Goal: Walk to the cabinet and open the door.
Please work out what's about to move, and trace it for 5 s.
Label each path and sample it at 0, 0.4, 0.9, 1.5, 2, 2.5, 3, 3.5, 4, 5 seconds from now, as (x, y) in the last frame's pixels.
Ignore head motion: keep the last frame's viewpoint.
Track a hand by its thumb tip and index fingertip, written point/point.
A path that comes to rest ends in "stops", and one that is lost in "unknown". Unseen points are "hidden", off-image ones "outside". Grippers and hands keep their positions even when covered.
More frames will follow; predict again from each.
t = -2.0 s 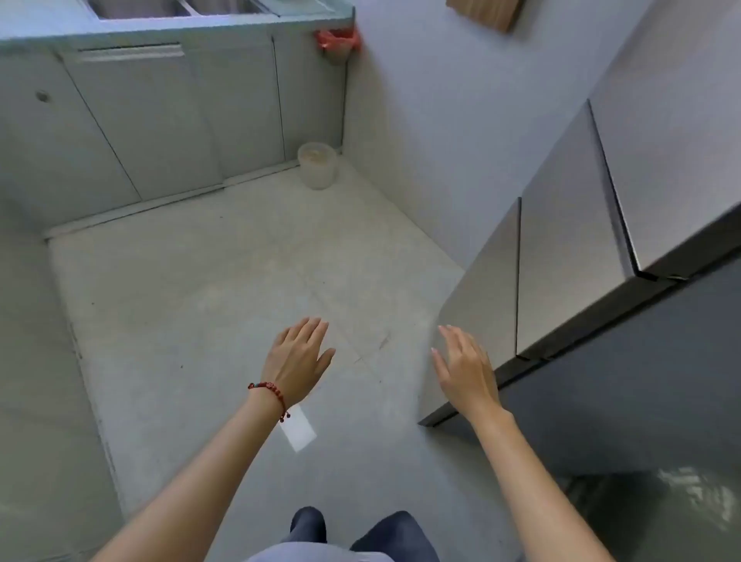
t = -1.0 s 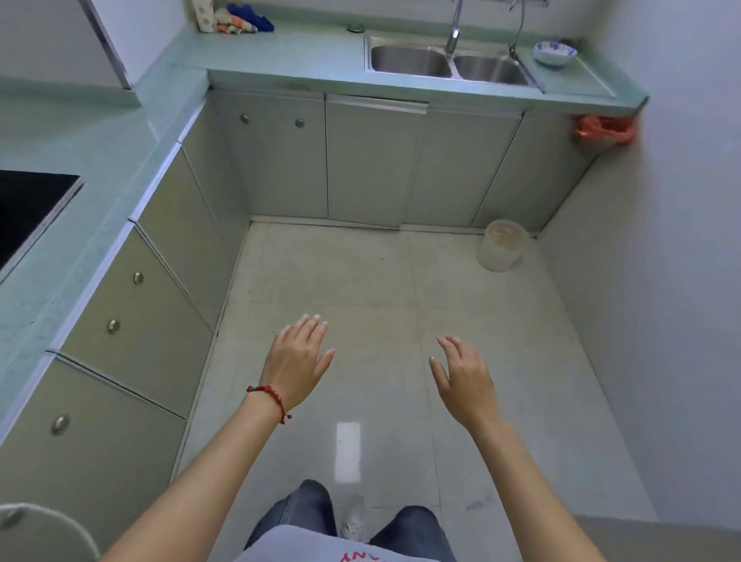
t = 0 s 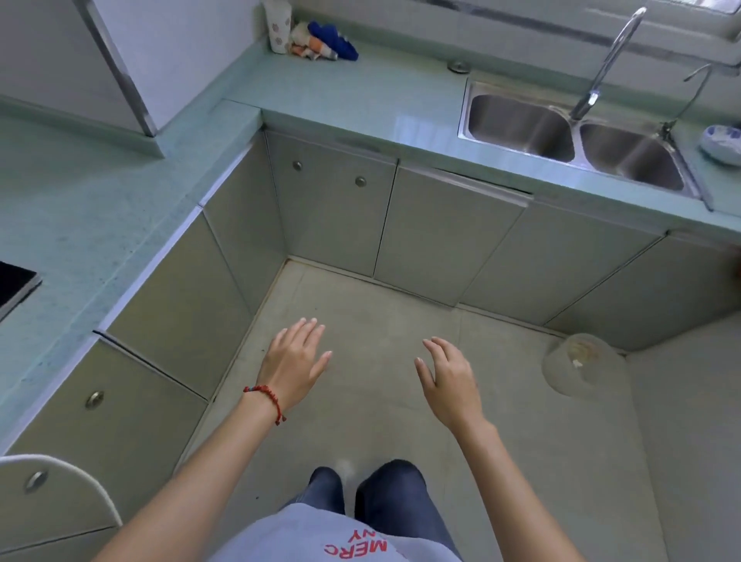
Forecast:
olive-grey cabinet door, left-hinged: (182, 304) (182, 304) (182, 304) (182, 304) (182, 304) (182, 304) (182, 304) (184, 301) (187, 298) (208, 294)
olive-grey cabinet door, right-hinged: (247, 220) (247, 220) (247, 220) (247, 220) (247, 220) (247, 220) (247, 220) (257, 207) (267, 201) (291, 201)
left hand: (326, 352)/(314, 338) (321, 275)/(306, 273) (310, 225)/(293, 232) (258, 211)/(240, 224) (240, 213)/(228, 228) (214, 216)/(208, 222) (201, 204)/(193, 197) (207, 207)/(201, 198) (230, 219)/(231, 220) (268, 259)/(270, 258)
right hand: (419, 357)/(426, 345) (394, 262)/(397, 251) (356, 205)/(352, 199) (287, 187)/(281, 184) (258, 194)/(253, 193) (228, 196)/(223, 196) (219, 194)/(214, 190) (218, 192)/(213, 181) (250, 198)/(251, 193) (306, 193)/(313, 189)

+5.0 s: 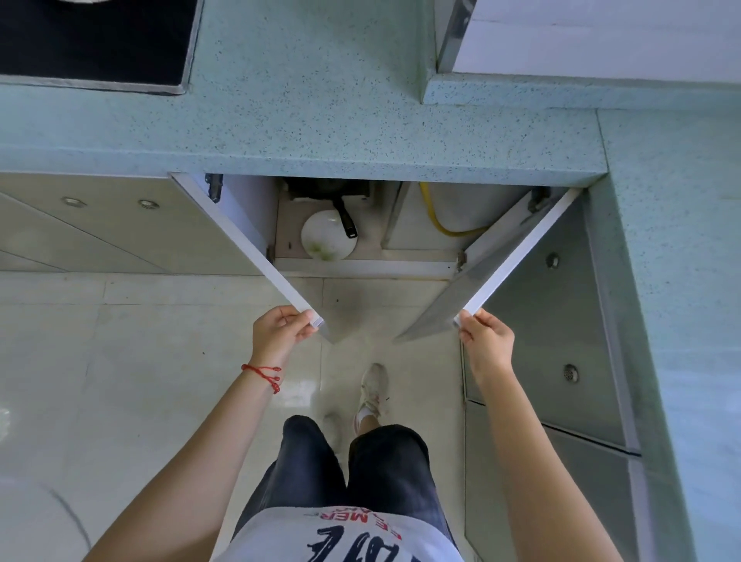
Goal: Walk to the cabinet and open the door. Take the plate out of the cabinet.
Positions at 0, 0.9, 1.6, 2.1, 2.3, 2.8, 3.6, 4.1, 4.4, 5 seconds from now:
olive-grey cabinet door, left-hinged: (252, 255) (245, 269) (237, 275) (237, 288) stops
olive-grey cabinet door, right-hinged: (492, 269) (511, 288) (520, 296) (466, 288) stops
left hand: (312, 310)/(307, 315) (270, 349)/(269, 360) (221, 372)/(219, 359) (283, 406)/(282, 395) (292, 405)/(281, 383) (308, 362)/(297, 339) (306, 284)/(300, 264) (303, 265)/(296, 258) (309, 263)/(304, 248) (311, 258)/(305, 250)
right hand: (460, 313)/(469, 322) (527, 355)/(531, 348) (564, 386)/(571, 375) (456, 399)/(459, 386) (402, 384)/(403, 369) (369, 343)/(376, 317) (346, 275)/(352, 263) (343, 263)/(349, 257) (345, 262)/(351, 257) (350, 256)/(355, 247)

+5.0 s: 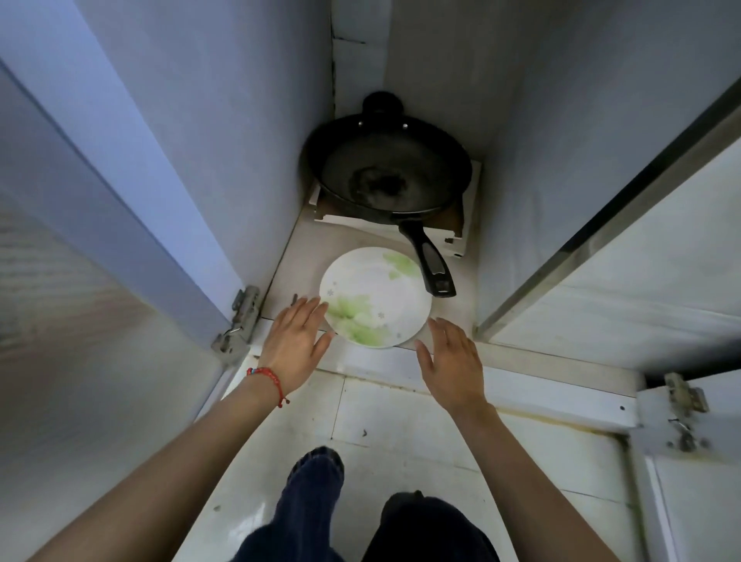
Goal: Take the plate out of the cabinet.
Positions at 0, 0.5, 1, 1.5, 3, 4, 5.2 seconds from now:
white plate with green flower pattern: (375, 297) (375, 297) (375, 300) (374, 308) (347, 324) (340, 324) hidden
left hand: (331, 329)/(322, 309) (327, 310)/(320, 292) (323, 313)/(325, 302) (324, 320)/(324, 309) (290, 336)/(284, 325) (246, 344)/(242, 326) unknown
right hand: (419, 342)/(432, 325) (415, 313)/(432, 299) (417, 321)/(417, 325) (415, 332)/(414, 330) (404, 335)/(408, 320) (432, 345)/(430, 320) unknown

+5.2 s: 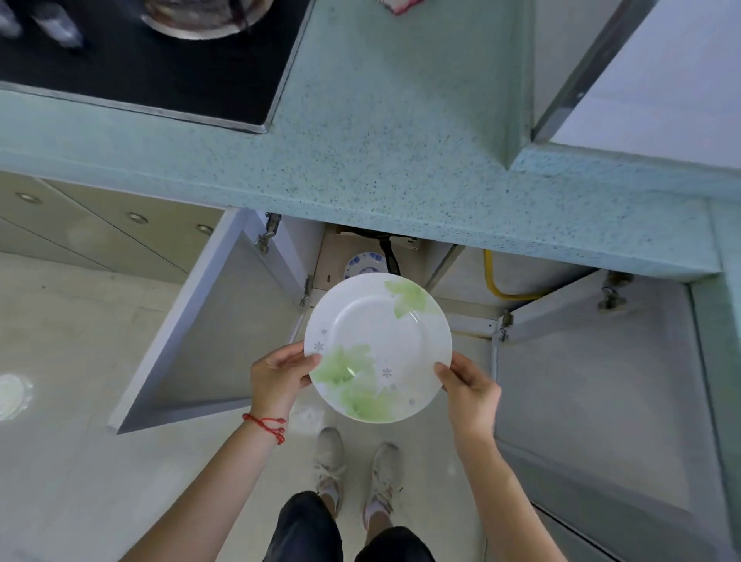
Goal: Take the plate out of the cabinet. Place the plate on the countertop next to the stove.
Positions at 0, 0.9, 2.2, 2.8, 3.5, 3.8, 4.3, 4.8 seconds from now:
white plate with green flower pattern: (377, 348) (293, 282) (3, 555) outside outside outside outside outside
left hand: (320, 357)/(317, 341) (211, 308)/(204, 286) outside outside outside outside outside outside
right hand: (439, 367)/(437, 349) (387, 290)/(379, 269) (86, 449)/(45, 451) outside outside outside outside outside

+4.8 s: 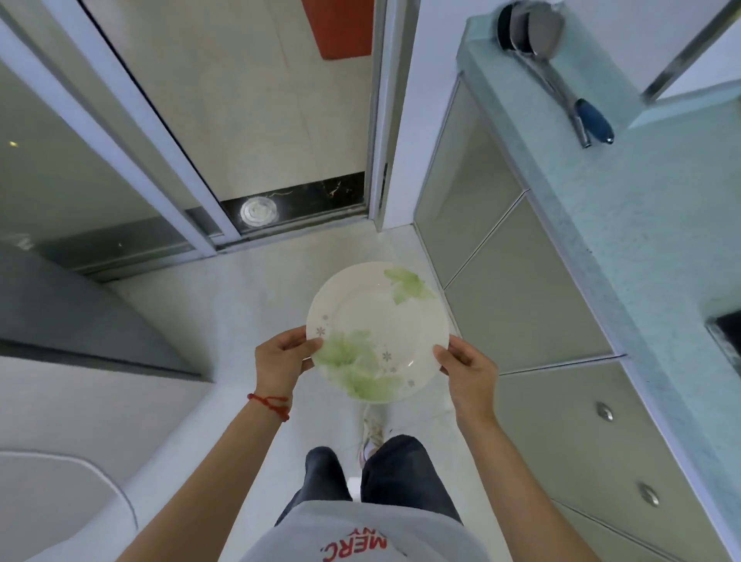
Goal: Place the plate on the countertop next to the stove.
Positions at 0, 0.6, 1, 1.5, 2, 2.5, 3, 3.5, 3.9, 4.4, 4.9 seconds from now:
white plate with green flower pattern: (377, 333) (443, 246) (479, 237) (542, 262) (641, 246) (690, 227) (700, 211) (702, 208) (706, 205) (724, 198) (723, 197)
left hand: (321, 343)/(320, 327) (391, 240)/(393, 227) (436, 212)/(441, 205) (501, 228)/(508, 222) (588, 215)/(599, 208) (638, 198)/(652, 191) (656, 182)/(660, 178) (661, 178)/(660, 173) (667, 176)/(665, 170) (683, 169)/(681, 164) (683, 170)/(680, 164)
right hand: (435, 349)/(432, 336) (488, 282)/(492, 268) (508, 286)/(517, 273) (558, 319)/(570, 310) (665, 303)/(684, 292) (712, 281)/(727, 273) (723, 259)/(727, 257) (724, 254)/(720, 254) (730, 252)/(730, 252) outside/(739, 248) outside/(735, 251)

